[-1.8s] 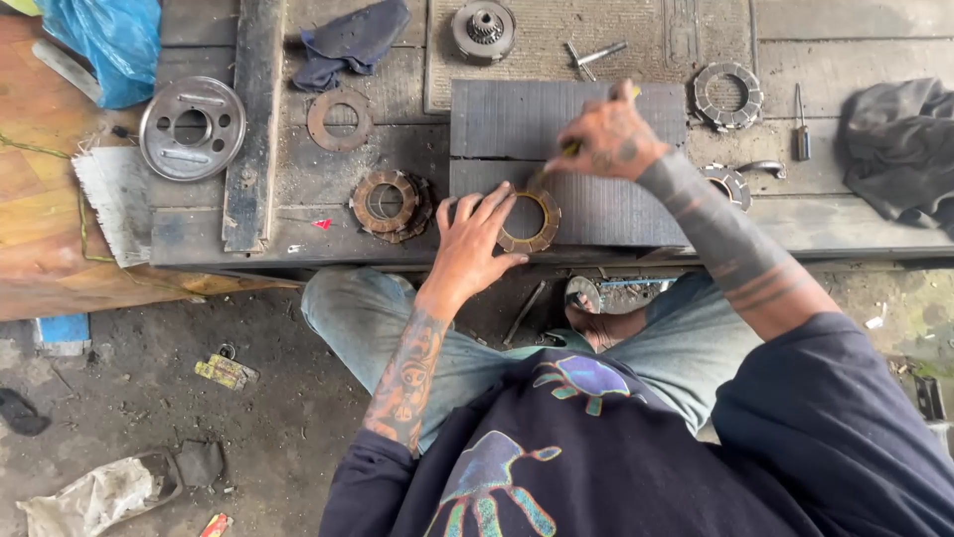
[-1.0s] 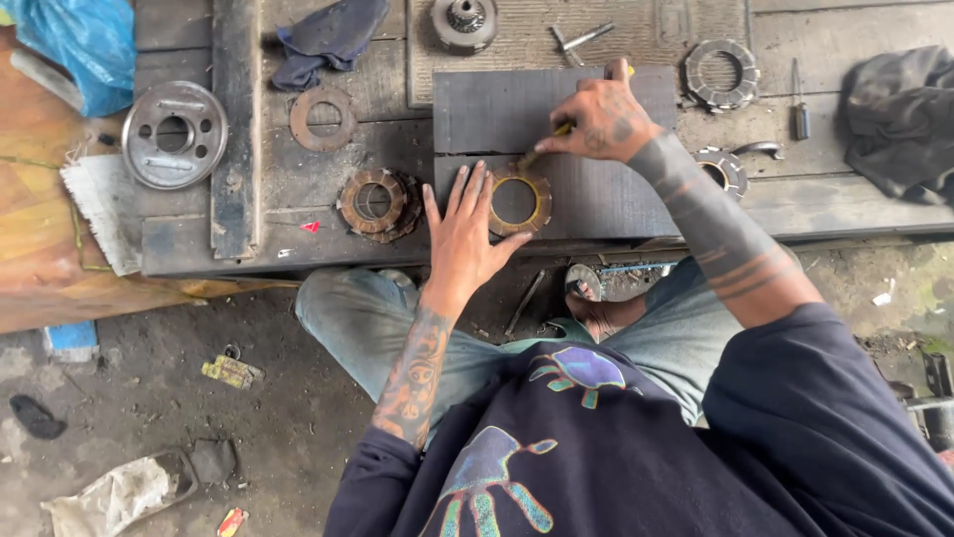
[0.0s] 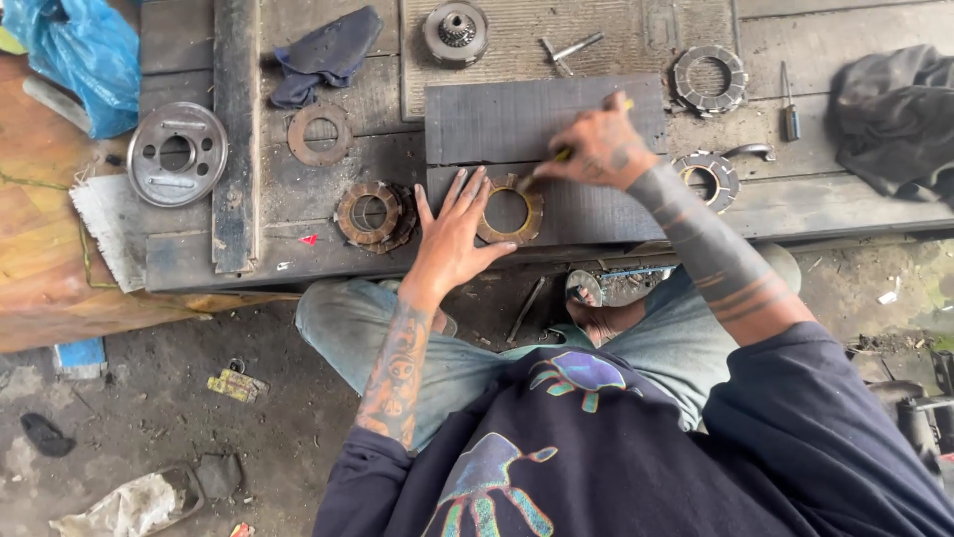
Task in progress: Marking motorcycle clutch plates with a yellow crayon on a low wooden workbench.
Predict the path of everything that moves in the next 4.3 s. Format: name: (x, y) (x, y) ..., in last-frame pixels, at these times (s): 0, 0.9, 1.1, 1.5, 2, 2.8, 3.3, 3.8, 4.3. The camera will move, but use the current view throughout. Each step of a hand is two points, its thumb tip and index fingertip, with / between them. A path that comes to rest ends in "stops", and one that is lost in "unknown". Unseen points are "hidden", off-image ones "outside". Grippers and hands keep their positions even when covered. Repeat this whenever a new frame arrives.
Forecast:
yellow-handled wire brush: (568, 151) (563, 129) (558, 139) (568, 139) (554, 141) (552, 141) (600, 137) (564, 150) (552, 170)
left hand: (512, 250)/(485, 180) (529, 234)/(475, 175) (529, 234)/(478, 174) (530, 239)/(481, 178) (525, 245)/(476, 179) stops
right hand: (535, 177)/(557, 152) (538, 150)/(555, 137) (532, 165)/(549, 151) (537, 158)/(555, 136) (528, 161)/(544, 149) (528, 164)/(550, 150) (563, 154)/(591, 146) (541, 171)/(562, 157) (528, 194)/(541, 177)

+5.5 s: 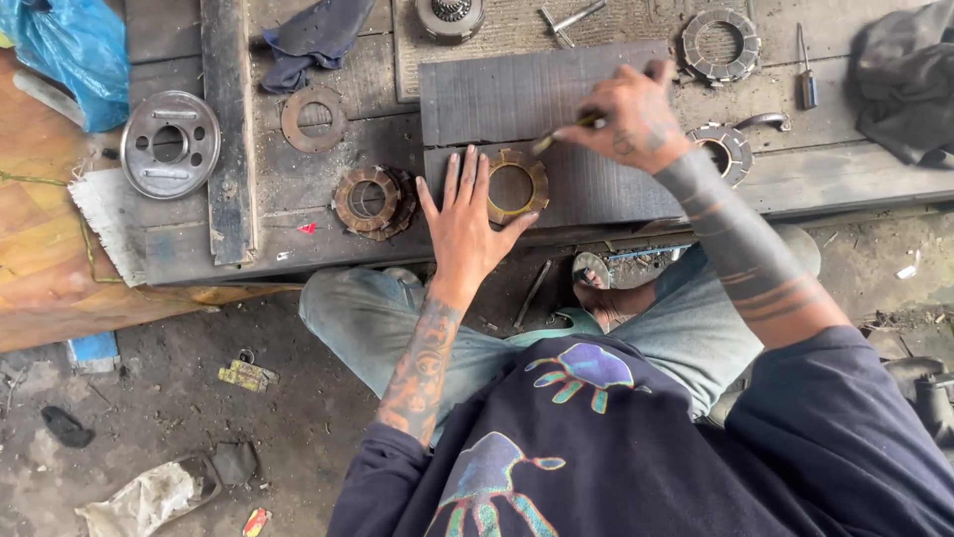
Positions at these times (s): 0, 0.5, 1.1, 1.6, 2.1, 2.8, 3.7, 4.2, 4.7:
yellow-handled wire brush: (595, 119) (555, 125) (617, 98) (540, 141) (545, 122) (537, 137) (537, 138) (538, 143) (559, 102)
rusty brown clutch plate: (511, 186) (509, 186) (509, 204) (507, 192) (504, 192) (505, 190) (498, 202) (496, 206) (492, 194)
left hand: (537, 216)/(481, 157) (532, 218)/(479, 154) (521, 237)/(481, 161) (532, 223)/(472, 165) (524, 228)/(473, 162) (523, 228)/(473, 157) (519, 244)/(474, 173) (508, 247)/(473, 173) (508, 225)/(457, 156)
right hand: (558, 139)/(582, 124) (528, 149)/(546, 132) (580, 103)/(612, 105) (519, 169)/(533, 144) (524, 149)/(544, 128) (518, 165)/(537, 145) (520, 158)/(533, 138) (517, 175)/(533, 150) (525, 129)/(548, 107)

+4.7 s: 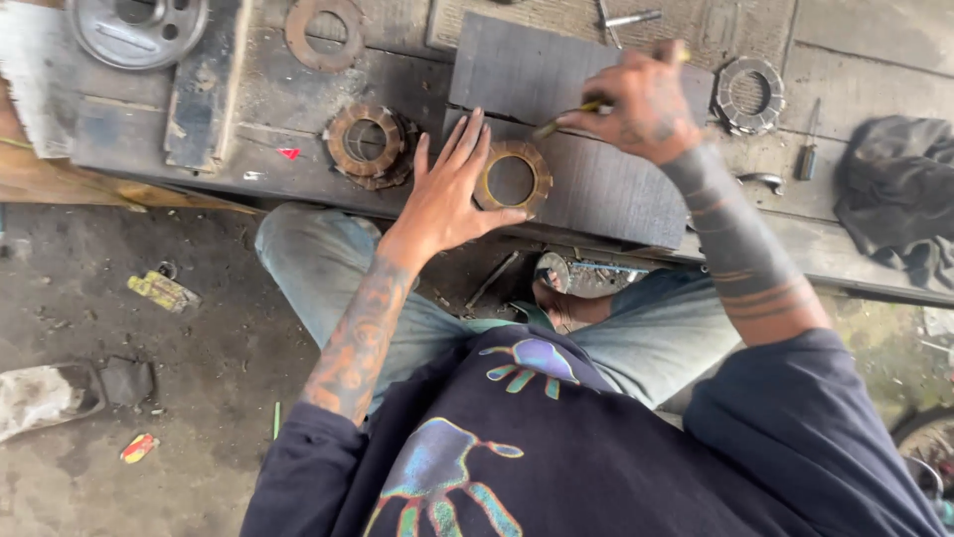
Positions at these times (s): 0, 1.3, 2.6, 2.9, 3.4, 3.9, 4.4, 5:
yellow-handled wire brush: (601, 104) (625, 248) (654, 225) (635, 230) (703, 219) (719, 238) (727, 240) (766, 215)
rusty brown clutch plate: (511, 180) (513, 190) (513, 221) (522, 240) (424, 210) (331, 158) (336, 155) (350, 145)
left hand: (521, 218)/(484, 130) (528, 232)/(535, 211) (497, 224)/(507, 193) (519, 245)/(532, 213) (397, 209)/(401, 189) (308, 186)/(279, 141) (337, 189)/(335, 166) (373, 200)/(373, 172)
right hand: (559, 122)/(588, 106) (633, 257)/(625, 252) (657, 228)/(653, 221) (635, 244)/(630, 221) (701, 232)/(703, 210) (722, 250)/(726, 232) (730, 254)/(733, 236) (761, 228)/(762, 224)

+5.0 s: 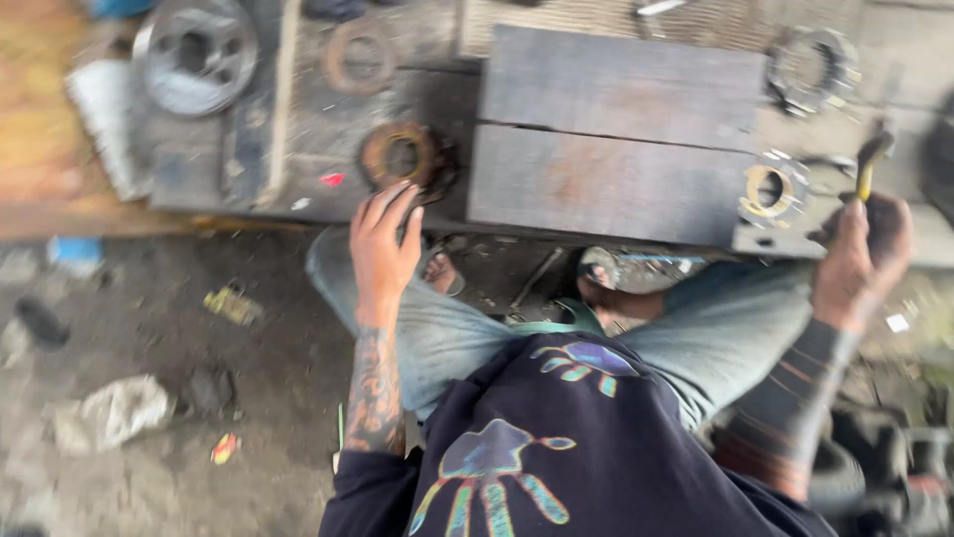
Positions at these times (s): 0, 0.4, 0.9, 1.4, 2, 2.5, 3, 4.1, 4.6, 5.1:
yellow-handled wire brush: (863, 191) (840, 194) (834, 193) (759, 187) (796, 110) (739, 137) stops
dark grey clutch plate: (774, 188) (774, 188) (775, 177) (709, 181) (663, 182) (624, 216) (598, 209) (609, 191) (613, 182) (611, 182)
small black-handled screwdriver: (895, 114) (895, 114) (895, 114) (895, 114) (895, 114) (876, 118) (855, 124) (634, 194) (622, 184) (618, 182)
left hand: (419, 214)/(417, 188) (597, 202)/(608, 175) (612, 202)/(619, 181) (634, 217)/(615, 145) (625, 247)/(632, 192) (607, 261)/(610, 235) (586, 254)/(577, 200) (601, 238)/(598, 166) (612, 229)/(597, 157) (606, 221)/(595, 157)
right hand: (856, 207)/(857, 202) (806, 184)/(824, 192) (799, 193)/(808, 195) (736, 197)/(744, 192) (795, 134)/(819, 95) (856, 145)/(890, 133) (846, 134)/(874, 138) (638, 235)/(636, 202) (627, 236)/(623, 195) (619, 234)/(614, 190)

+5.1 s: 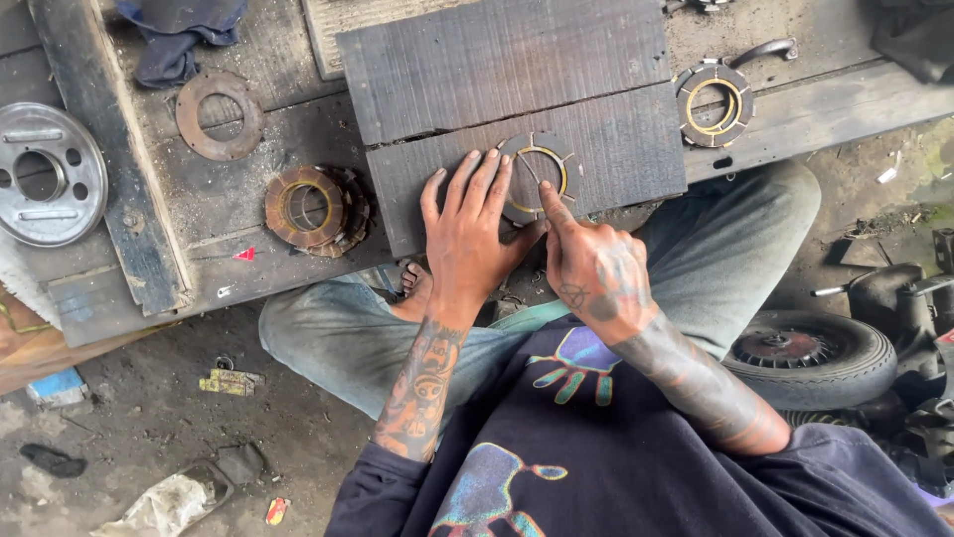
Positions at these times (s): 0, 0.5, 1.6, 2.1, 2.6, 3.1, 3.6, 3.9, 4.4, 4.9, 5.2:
dark grey clutch plate: (537, 178) (530, 180) (522, 164) (536, 184) (537, 174) (537, 173) (547, 169) (548, 155) (551, 175) stops
small black-handled screwdriver: (540, 183) (540, 175) (623, 212) (569, 205) (553, 185) (534, 155) (632, 230) (667, 240) (669, 230) (582, 201) (567, 187)
left hand: (546, 218)/(511, 157) (540, 215)/(511, 156) (547, 211)/(504, 141) (537, 229)/(512, 156) (536, 220)/(511, 151) (530, 223)/(514, 155) (548, 219)/(528, 127) (558, 147)/(521, 98) (534, 218)/(530, 160) (552, 222)/(524, 161) (546, 220)/(527, 152)
right hand: (559, 234)/(543, 186) (552, 196)/(538, 162) (602, 234)/(591, 193) (567, 231)/(553, 193) (564, 230)/(548, 185) (550, 199)/(533, 160) (618, 238)/(600, 192) (638, 240)/(625, 193) (629, 233)/(616, 186) (578, 229)/(563, 188) (578, 227)/(558, 185)

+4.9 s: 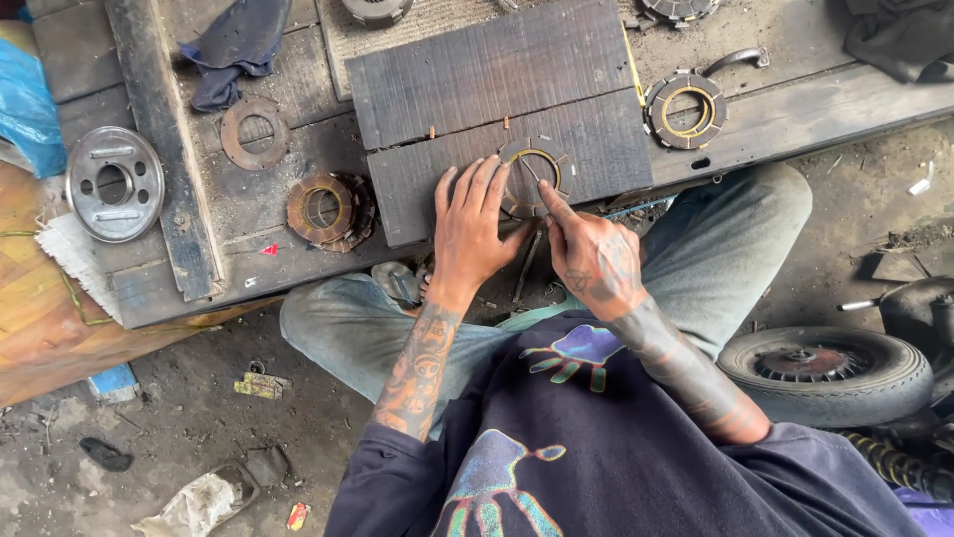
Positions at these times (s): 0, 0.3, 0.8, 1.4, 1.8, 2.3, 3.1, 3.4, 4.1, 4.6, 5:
small black-handled screwdriver: (538, 182) (534, 178) (520, 153) (533, 171) (538, 181) (554, 186) (553, 156) (553, 155) (555, 164) stops
left hand: (539, 223)/(507, 165) (535, 222)/(509, 157) (531, 221)/(511, 157) (527, 227)/(514, 163) (533, 228)/(526, 154) (530, 230)/(510, 162) (544, 223)/(498, 150) (556, 212)/(518, 146) (545, 200)/(514, 130) (549, 200)/(533, 136) (551, 204)/(523, 155)
right hand: (557, 224)/(542, 187) (557, 222)/(538, 185) (545, 199)/(530, 162) (551, 216)/(538, 176) (558, 229)/(541, 185) (575, 235)/(560, 188) (568, 205)/(558, 164) (573, 208)/(561, 165) stops

